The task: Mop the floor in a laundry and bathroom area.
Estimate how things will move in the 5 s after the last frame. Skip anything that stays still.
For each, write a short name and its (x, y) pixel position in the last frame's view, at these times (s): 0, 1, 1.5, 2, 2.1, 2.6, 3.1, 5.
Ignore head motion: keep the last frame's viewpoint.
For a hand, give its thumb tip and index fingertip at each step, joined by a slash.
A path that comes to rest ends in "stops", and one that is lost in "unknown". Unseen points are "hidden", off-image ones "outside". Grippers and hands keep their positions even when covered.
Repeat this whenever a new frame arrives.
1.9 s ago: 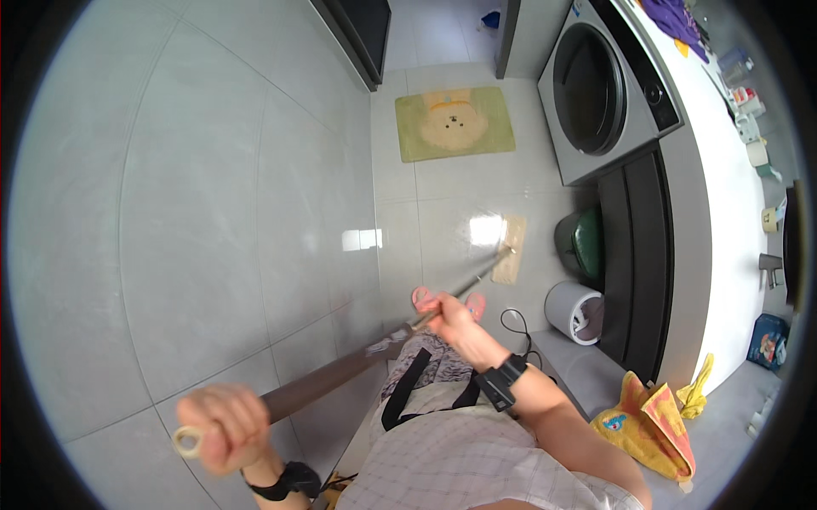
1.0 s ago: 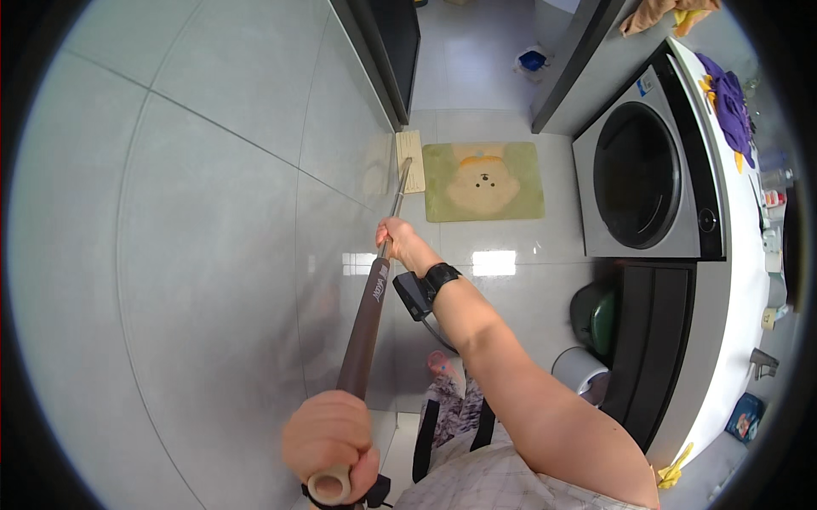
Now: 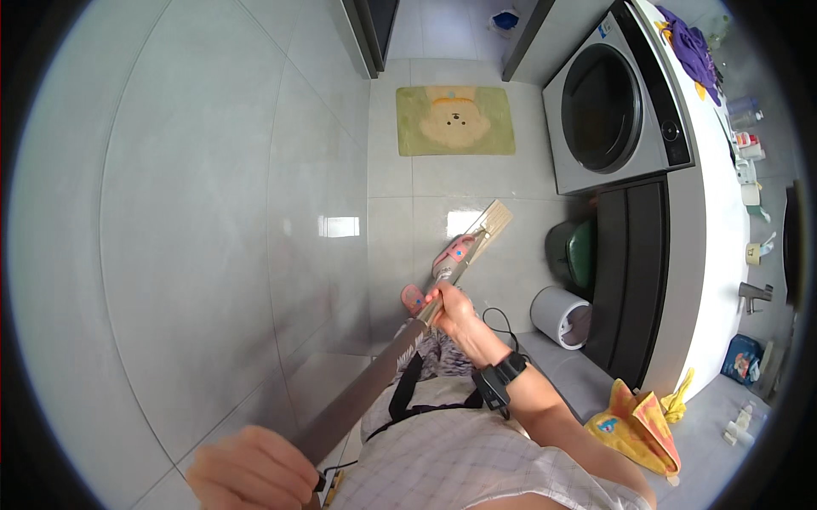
flat mop with brown handle: (425, 315) (345, 205) (401, 295) (472, 283) (473, 255) (519, 105) (538, 226) (488, 484)
left hand: outside (303, 407)/(269, 421) (227, 504)/(215, 494) (299, 447)/(257, 431) (299, 452)/(253, 436) (515, 129)/(497, 114) (541, 340)/(511, 324) outside
right hand: (430, 284)/(430, 287) (348, 194)/(346, 199) (409, 264)/(403, 272) (471, 263)/(464, 268) (472, 237)/(467, 242) (501, 117)/(500, 117) (500, 218)/(495, 223) (473, 412)/(471, 426)

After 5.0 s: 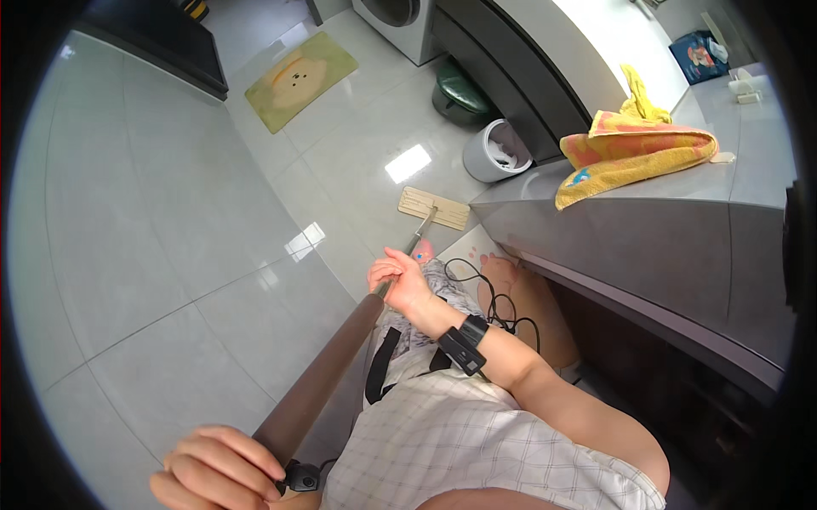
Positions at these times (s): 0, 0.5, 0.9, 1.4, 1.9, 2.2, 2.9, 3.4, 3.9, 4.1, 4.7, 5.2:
flat mop with brown handle: (380, 292) (348, 298) (299, 258) (300, 237) (305, 381) (310, 357) (343, 244) (287, 154) (232, 109) (237, 75) outside outside
left hand: outside (204, 478)/(199, 445) (139, 423)/(148, 416) (177, 491)/(182, 482) unknown
right hand: (383, 250)/(396, 269) (391, 254)/(395, 259) (332, 228)/(334, 228) (321, 198)/(331, 212) (314, 339)/(327, 344) (322, 314)/(339, 319) (348, 206)/(362, 212) (325, 142)/(335, 147) (297, 128)/(296, 128) (298, 110)/(296, 108) (309, 48)/(309, 50) (296, 27)/(294, 29)

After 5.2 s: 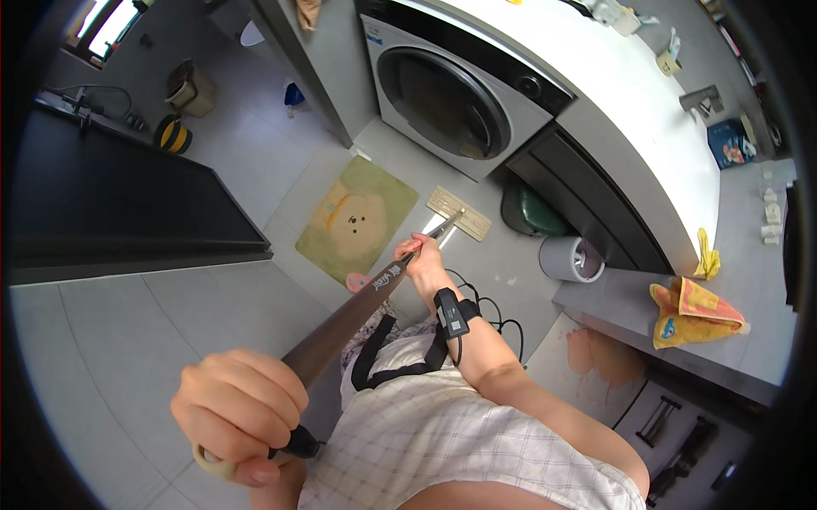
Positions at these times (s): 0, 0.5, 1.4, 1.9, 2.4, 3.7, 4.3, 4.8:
flat mop with brown handle: (406, 260) (246, 204) (175, 154) (168, 95) (131, 82) (141, 42) (141, 33) (147, 21)
left hand: (283, 471)/(258, 447) (93, 360)/(99, 353) (86, 170)/(91, 197) (118, 91)/(115, 105) (78, 62)/(77, 76) (96, 41)/(94, 46) (101, 22)/(100, 28) (109, 8)/(108, 13)
right hand: (414, 234)/(421, 244) (299, 188)/(304, 196) (215, 173)/(213, 172) (198, 113)/(199, 110) (164, 106)/(167, 102) (173, 56)/(177, 52) (164, 55)/(164, 53) (171, 42)/(172, 37)

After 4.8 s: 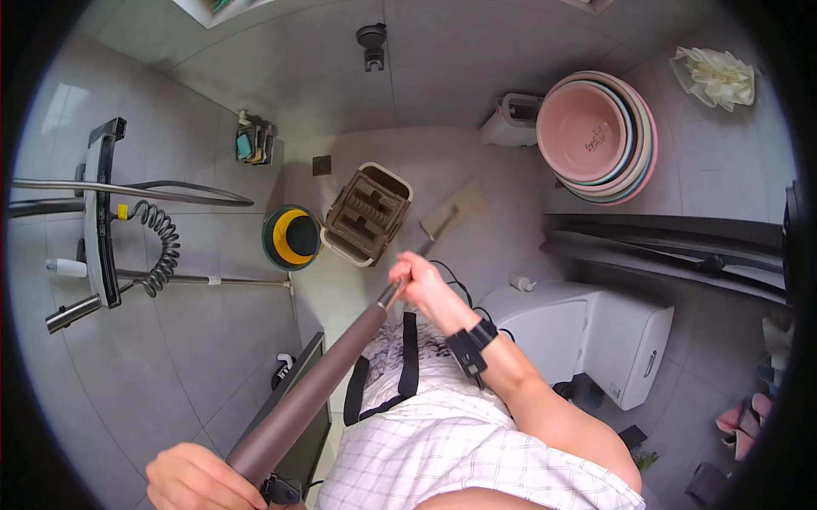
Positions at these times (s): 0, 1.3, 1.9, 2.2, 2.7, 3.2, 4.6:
flat mop with brown handle: (384, 300) (494, 221) (429, 322) (500, 280) (489, 282) (519, 270) (396, 326)
left hand: outside (430, 386)/(406, 389) outside (374, 447)/(344, 429) (416, 408)/(393, 393) (447, 369)/(421, 373) outside
right hand: (399, 252)/(408, 259) (478, 191)/(480, 196) (425, 288)/(423, 295) (496, 254)/(499, 260) (491, 258)/(487, 261) (516, 251)/(513, 250) (393, 273)/(395, 280)

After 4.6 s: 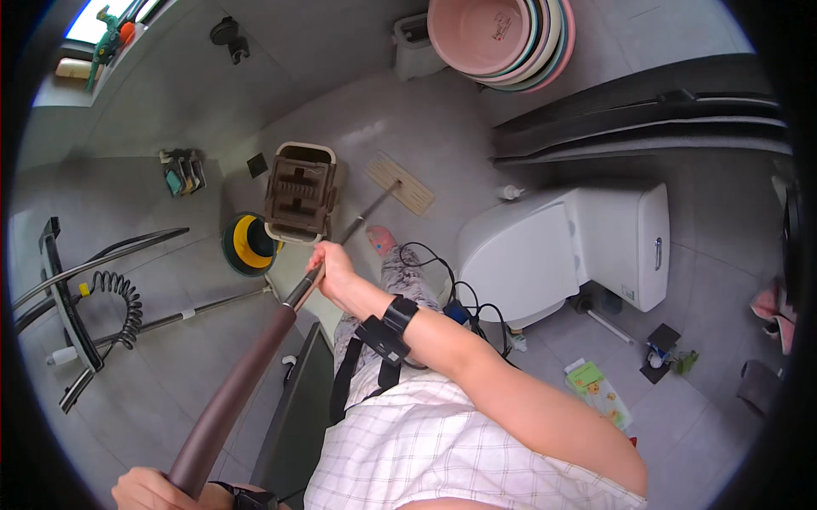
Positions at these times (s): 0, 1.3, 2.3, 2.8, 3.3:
flat mop with brown handle: (294, 302) (291, 288) (279, 415) (279, 441) hidden
right hand: (319, 244)/(323, 251) (332, 193)/(341, 211) (457, 134)/(460, 149) (308, 214)/(310, 191) (112, 433)/(116, 412)

